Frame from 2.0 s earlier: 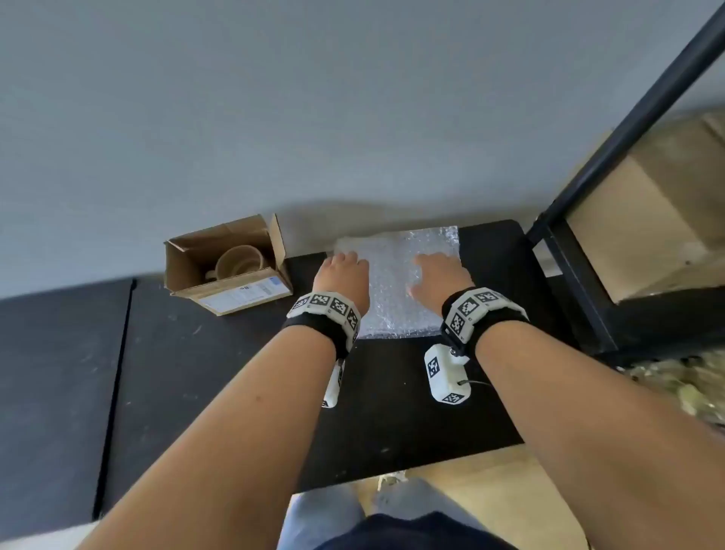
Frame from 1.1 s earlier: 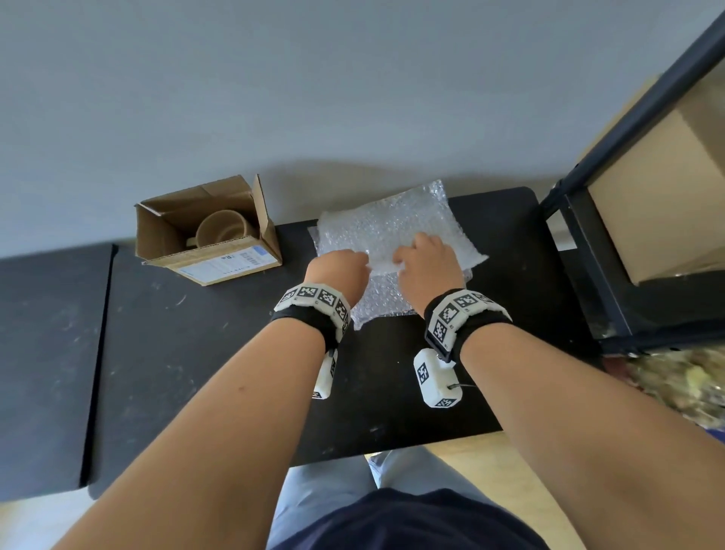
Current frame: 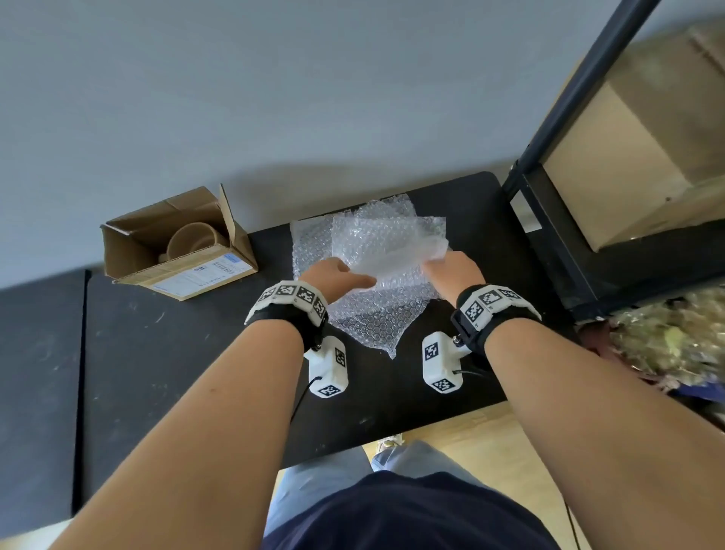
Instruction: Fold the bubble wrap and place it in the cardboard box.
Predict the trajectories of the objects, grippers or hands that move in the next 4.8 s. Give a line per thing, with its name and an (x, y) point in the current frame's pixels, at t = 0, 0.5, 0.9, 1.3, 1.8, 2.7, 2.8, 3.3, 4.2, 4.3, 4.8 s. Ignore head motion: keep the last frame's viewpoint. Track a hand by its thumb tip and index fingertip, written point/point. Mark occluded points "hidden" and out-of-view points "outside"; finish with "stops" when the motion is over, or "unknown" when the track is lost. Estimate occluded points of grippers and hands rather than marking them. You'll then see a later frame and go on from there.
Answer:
bubble wrap sheet: (389, 252) (394, 247) (397, 243) (397, 248) (397, 249) (295, 207) (266, 209) (163, 211) (163, 236) (159, 238) (173, 238)
left hand: (374, 280)/(349, 276) (377, 246)/(354, 265) (365, 225)/(349, 257) (359, 253)/(349, 264) (362, 256)/(330, 236) (242, 223)/(238, 226) (206, 225)/(202, 230) (110, 243)/(109, 243) (121, 266)/(141, 257) (123, 267)/(141, 257) (143, 264)/(156, 253)
right hand: (434, 266)/(437, 281) (448, 255)/(448, 253) (451, 248)/(456, 245) (450, 251)/(458, 242) (452, 242)/(450, 236) (353, 190)/(351, 181) (323, 189)/(319, 182) (220, 192)/(210, 187) (211, 225)/(203, 207) (203, 221)/(183, 202) (205, 238)/(194, 227)

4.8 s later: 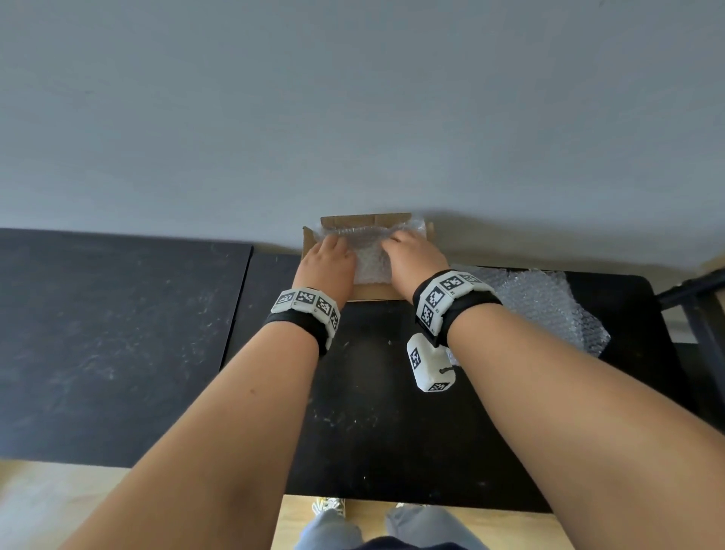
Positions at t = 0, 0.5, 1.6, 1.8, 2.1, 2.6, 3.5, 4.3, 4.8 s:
bubble wrap sheet: (369, 253) (368, 255) (380, 301) (380, 302) (381, 303) stops
small open cardboard box: (367, 262) (368, 261) (378, 311) stops
left hand: (340, 267)/(348, 260) (346, 259)/(353, 251) (346, 309)/(352, 301) (354, 304)/(359, 293) (357, 303)/(365, 279) (350, 313)/(356, 298) (346, 311)/(350, 294) (351, 300)/(356, 293) (348, 301)/(351, 295)
right hand: (399, 262)/(385, 248) (392, 258)/(380, 244) (417, 308)/(408, 300) (409, 307)/(403, 303) (408, 307)/(402, 284) (409, 315)/(402, 303) (412, 314)/(401, 287) (413, 311)/(410, 308) (414, 312)/(406, 306)

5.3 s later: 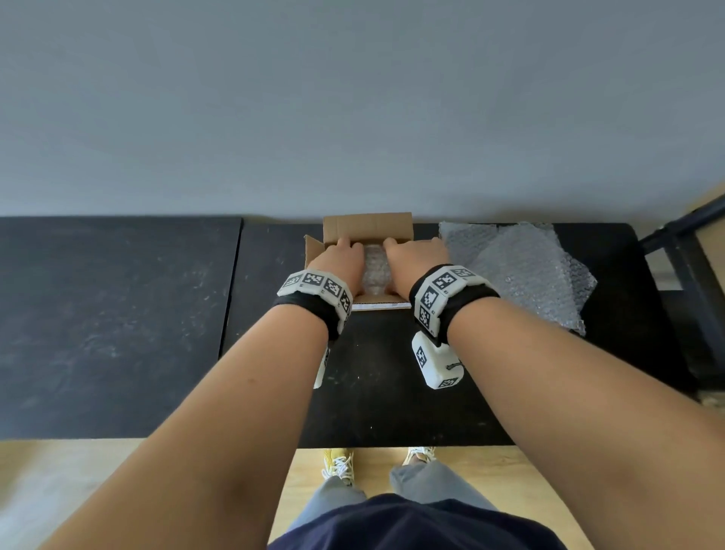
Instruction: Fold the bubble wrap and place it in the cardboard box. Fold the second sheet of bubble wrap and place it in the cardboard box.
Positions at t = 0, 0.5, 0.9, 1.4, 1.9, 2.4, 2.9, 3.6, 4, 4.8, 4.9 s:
bubble wrap sheet: (375, 269) (381, 268) (354, 266) stops
bubble wrap sheet: (523, 272) (523, 272) (523, 272) (523, 281) (527, 281) (531, 303) (523, 297) (518, 293) (528, 289) (487, 216) (452, 216)
left hand: (360, 284)/(356, 253) (356, 274)/(359, 261) (446, 266)/(455, 256) (480, 325)/(500, 293) (502, 311)/(501, 307) (533, 355)/(496, 316) (494, 309)/(475, 290) (489, 301)/(471, 278) (497, 297)/(494, 291) (460, 211)/(446, 208) (419, 217)/(406, 205)
right hand: (392, 282)/(395, 257) (415, 268)/(404, 265) (520, 300)/(505, 279) (527, 342)/(535, 315) (539, 348)/(536, 329) (593, 321)/(582, 327) (594, 294)/(584, 294) (568, 278)/(581, 272) (585, 279)/(585, 270) (550, 212)/(548, 191) (521, 218)/(514, 192)

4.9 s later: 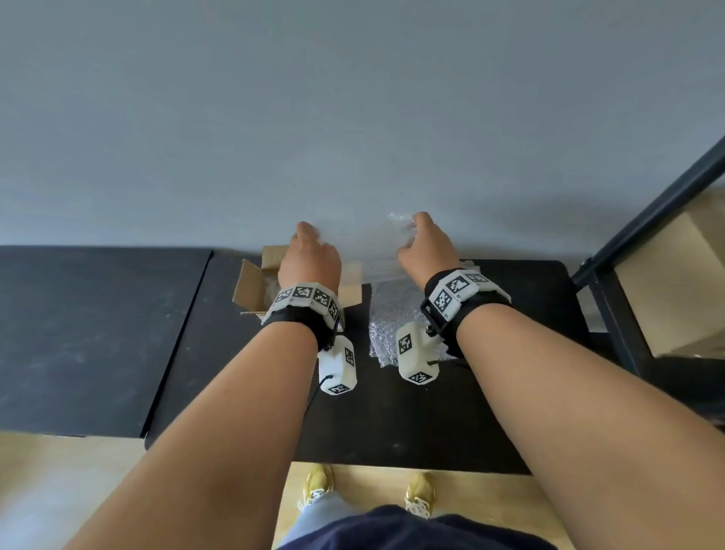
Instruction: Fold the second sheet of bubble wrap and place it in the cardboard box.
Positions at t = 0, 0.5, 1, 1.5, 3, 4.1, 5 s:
bubble wrap sheet: (362, 246) (305, 278) (307, 285) (306, 290) (305, 291) (316, 296) (312, 293)
left hand: (321, 244)/(315, 235) (250, 286)/(253, 238) (258, 285)/(275, 274) (265, 297)/(270, 299) (264, 292)/(270, 284) (274, 283)/(283, 281) (286, 303)/(287, 279)
right hand: (411, 247)/(409, 226) (347, 268)/(341, 254) (329, 279)/(326, 254) (327, 291)/(325, 284) (327, 295)/(329, 287) (339, 293)/(339, 297) (322, 296)/(325, 291)

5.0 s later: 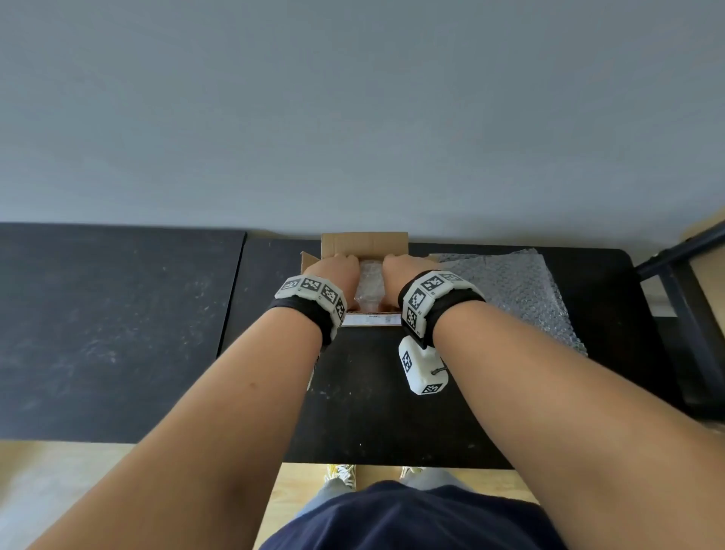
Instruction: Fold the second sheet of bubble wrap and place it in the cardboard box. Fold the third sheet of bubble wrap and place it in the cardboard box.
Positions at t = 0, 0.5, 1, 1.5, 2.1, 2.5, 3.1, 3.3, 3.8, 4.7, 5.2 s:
bubble wrap sheet: (370, 285) (371, 283) (376, 285) (352, 280) stops
bubble wrap sheet: (511, 295) (511, 295) (511, 295) (511, 295) (511, 295) (506, 303) (530, 293) (532, 297) (526, 335) (516, 326) (519, 325)
left hand: (351, 298)/(348, 270) (347, 308)/(347, 272) (350, 296)/(349, 278) (415, 285)/(427, 272) (471, 346)/(474, 330) (463, 343)/(465, 328) (504, 325)/(503, 312) (477, 337)/(493, 306) (509, 361)/(501, 367) (471, 343)/(450, 307) (483, 346)/(488, 329)
right hand: (393, 291)/(395, 286) (394, 300)/(396, 298) (394, 298)/(397, 287) (494, 297)/(488, 288) (538, 339)/(524, 327) (536, 345)/(521, 337) (549, 323)/(532, 328) (572, 326)/(555, 330) (576, 342)/(562, 346) (558, 330)/(564, 337) (557, 331)/(560, 328)

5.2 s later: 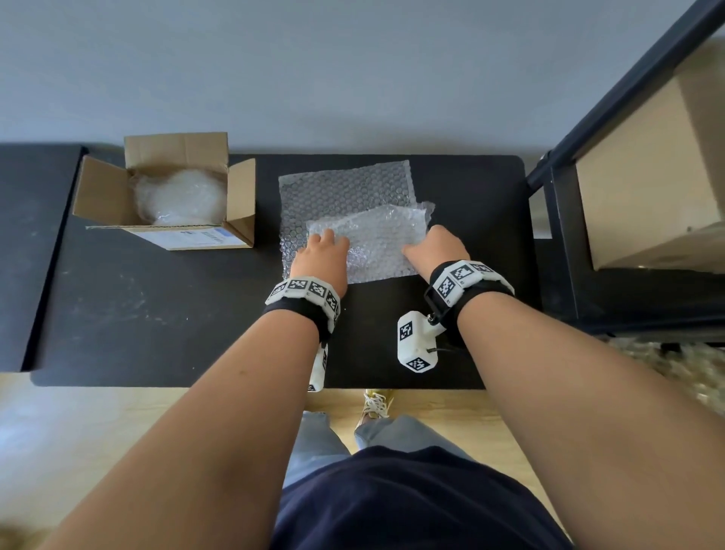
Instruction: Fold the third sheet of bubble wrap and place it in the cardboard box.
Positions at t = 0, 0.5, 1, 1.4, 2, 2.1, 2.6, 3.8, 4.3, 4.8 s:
bubble wrap sheet: (369, 243) (368, 239) (359, 222) (360, 221) (356, 228) (358, 244) (363, 263) (363, 220) (344, 205) (264, 168)
left hand: (327, 267)/(341, 249) (339, 223)/(338, 195) (335, 223)/(340, 225) (340, 232)/(339, 221) (320, 230)/(327, 225) (315, 238)/(325, 225) (349, 250)/(355, 221) (328, 218)/(337, 227) (317, 201)/(310, 180) (202, 140)/(212, 140)
right hand: (412, 248)/(422, 246) (417, 223)/(411, 228) (380, 216)/(390, 215) (385, 233)/(383, 232) (400, 237)/(385, 228) (413, 235)/(387, 235) (404, 235)/(374, 241) (399, 222)/(375, 220) (377, 187)/(360, 174) (270, 160)/(286, 160)

